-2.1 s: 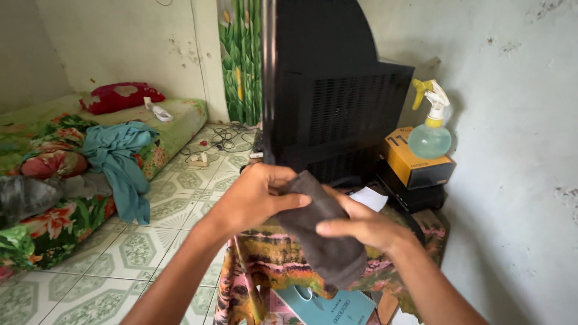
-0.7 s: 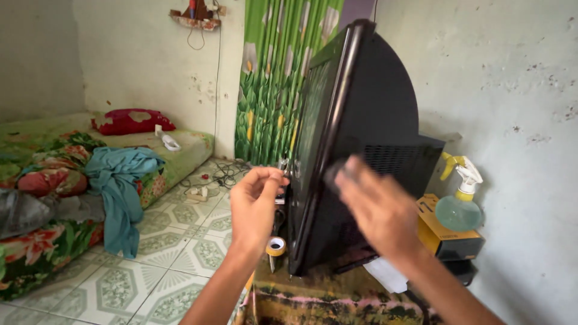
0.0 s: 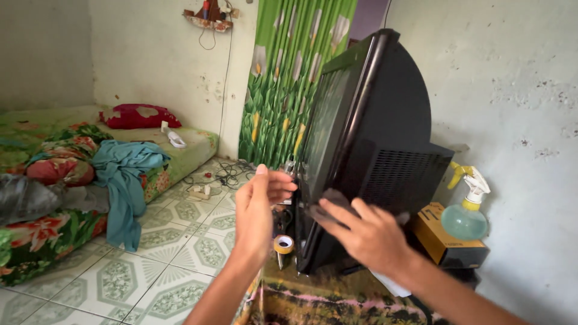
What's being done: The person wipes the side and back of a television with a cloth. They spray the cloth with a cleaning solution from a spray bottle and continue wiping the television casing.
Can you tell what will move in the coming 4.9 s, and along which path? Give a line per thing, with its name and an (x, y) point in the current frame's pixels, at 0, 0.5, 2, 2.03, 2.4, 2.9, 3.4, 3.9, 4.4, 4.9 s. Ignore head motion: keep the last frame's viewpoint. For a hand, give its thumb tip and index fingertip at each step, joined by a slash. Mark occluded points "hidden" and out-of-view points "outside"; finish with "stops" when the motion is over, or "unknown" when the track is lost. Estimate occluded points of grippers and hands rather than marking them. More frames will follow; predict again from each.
dark gray cloth: (336, 204) (326, 217) (349, 174) (342, 179) (345, 212) (336, 236) (332, 242) (324, 269) (329, 235) (331, 203)
left hand: (261, 165)/(289, 179) (255, 182)/(282, 197) (271, 181)/(292, 195) (271, 179)/(292, 193) (272, 169)/(294, 185) (284, 171)/(303, 186) (275, 186)/(294, 200) (270, 198)/(288, 212) (265, 188)/(285, 201) (267, 175)/(288, 191)
right hand: (335, 217)/(317, 206) (334, 238)/(316, 230) (344, 202)/(343, 188) (342, 206)/(340, 194) (341, 227)/(339, 216) (329, 239)/(332, 222) (325, 245)/(329, 231) (316, 266)/(319, 255) (326, 246)/(329, 234) (334, 223)/(331, 210)

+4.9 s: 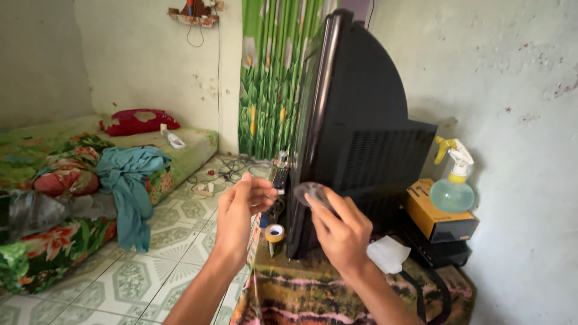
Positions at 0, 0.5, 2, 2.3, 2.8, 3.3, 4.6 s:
dark gray cloth: (312, 196) (315, 170) (353, 111) (351, 112) (367, 75) (348, 123) (323, 85)
left hand: (246, 175)/(269, 188) (243, 151)/(269, 165) (257, 109)/(279, 119) (260, 106)/(280, 115) (250, 82)/(270, 95) (262, 83)/(284, 98) (277, 93)/(295, 103)
right hand: (317, 215)/(312, 203) (315, 189)/(316, 186) (351, 119)/(348, 106) (356, 121)/(351, 108) (359, 94)/(360, 74) (356, 112)/(341, 107) (332, 112)/(321, 107)

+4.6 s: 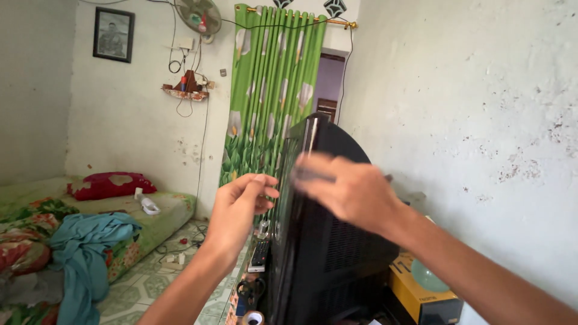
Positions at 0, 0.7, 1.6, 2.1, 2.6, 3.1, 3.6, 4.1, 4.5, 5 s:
dark gray cloth: (303, 173) (346, 129) (342, 217) (330, 271) (331, 267) (335, 236) (330, 229) (318, 240) (333, 219) (349, 213)
left hand: (261, 177)/(278, 185) (282, 162)/(290, 159) (309, 189)/(291, 167) (308, 187)/(288, 165) (309, 190)/(289, 166) (309, 190)/(290, 165) (310, 192)/(292, 167) stops
right hand: (313, 198)/(302, 192) (335, 130)/(340, 111) (337, 220)/(334, 204) (321, 267)/(324, 247) (325, 247)/(330, 228) (326, 242)/(333, 224) (329, 246)/(329, 232) (317, 262)/(313, 253) (328, 226)/(326, 211) (338, 208)/(330, 199)

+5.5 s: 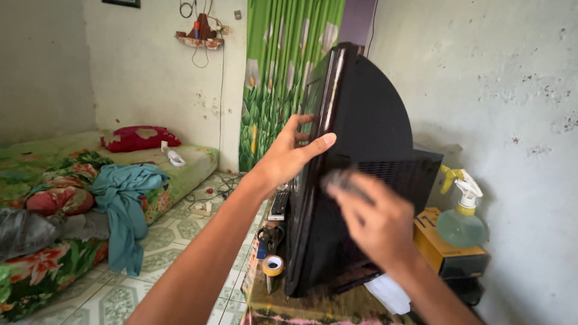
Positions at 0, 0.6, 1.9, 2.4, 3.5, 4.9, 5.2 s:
dark gray cloth: (341, 184) (353, 166) (323, 239) (364, 227) (396, 230) (315, 192) (326, 172)
spray bottle with yellow trigger: (462, 218) (462, 218) (462, 218) (462, 218) (462, 218) (520, 208) (545, 170)
left hand: (332, 139)/(313, 119) (335, 140)/(316, 119) (259, 197)/(271, 193) (268, 175)/(270, 165) (381, 217)/(369, 221) (327, 167)/(303, 173) (337, 146)/(311, 153)
right hand: (340, 197)/(329, 184) (348, 185)/(345, 171) (317, 246)/(321, 234) (358, 223)/(365, 207) (417, 216)/(415, 199) (453, 144)/(463, 184) (443, 115)/(461, 155)

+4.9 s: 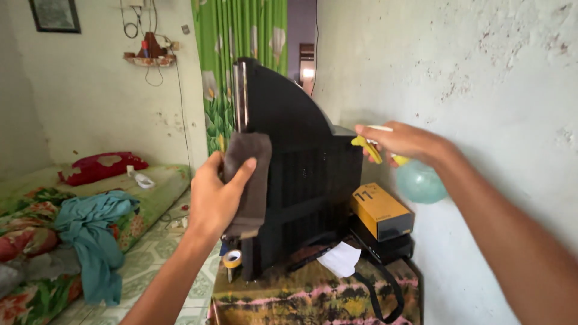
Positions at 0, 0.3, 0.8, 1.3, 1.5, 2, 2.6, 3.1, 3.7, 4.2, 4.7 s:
dark gray cloth: (247, 184) (251, 166) (259, 154) (281, 166) (286, 169) (283, 176) (270, 183) (258, 172) (258, 139) (289, 168) (307, 200)
spray bottle with yellow trigger: (415, 172) (416, 140) (410, 135) (438, 149) (429, 161) (440, 168) (413, 179) (396, 168) (404, 137) (426, 172) (384, 189)
left hand: (252, 163)/(236, 170) (255, 144)/(238, 152) (263, 135)/(243, 146) (288, 148)/(269, 156) (292, 151)/(273, 155) (291, 161)/(273, 162) (278, 168)/(257, 169) (265, 158)/(244, 157) (262, 121)/(242, 126) (290, 151)/(277, 148) (308, 184)/(297, 185)
right hand: (356, 129)/(372, 160) (335, 109)/(359, 138) (331, 113)/(366, 137) (360, 127)/(396, 150) (353, 137)/(377, 162) (369, 140)/(398, 160) (334, 160)/(366, 183) (319, 145)/(343, 168) (331, 98)/(361, 127) (374, 130)/(392, 152) (374, 158)/(384, 165)

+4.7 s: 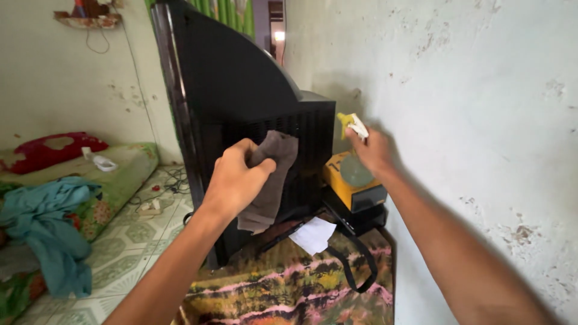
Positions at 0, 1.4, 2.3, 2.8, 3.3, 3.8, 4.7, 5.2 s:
dark gray cloth: (270, 181) (248, 253) (255, 276) (258, 287) (292, 258) (248, 218) (230, 225) (253, 203)
left hand: (269, 164)/(259, 165) (247, 234)/(237, 236) (248, 243)/(254, 246) (252, 244)/(261, 242) (225, 198)/(230, 188) (214, 171)/(185, 142) (212, 169)/(191, 141) (206, 170)/(188, 143)
right hand: (346, 130)/(357, 136) (251, 247)/(263, 229) (279, 247)/(298, 223) (258, 287)/(258, 250) (290, 239)/(290, 221) (251, 215)/(258, 196) (236, 217)/(233, 202) (251, 212)/(252, 196)

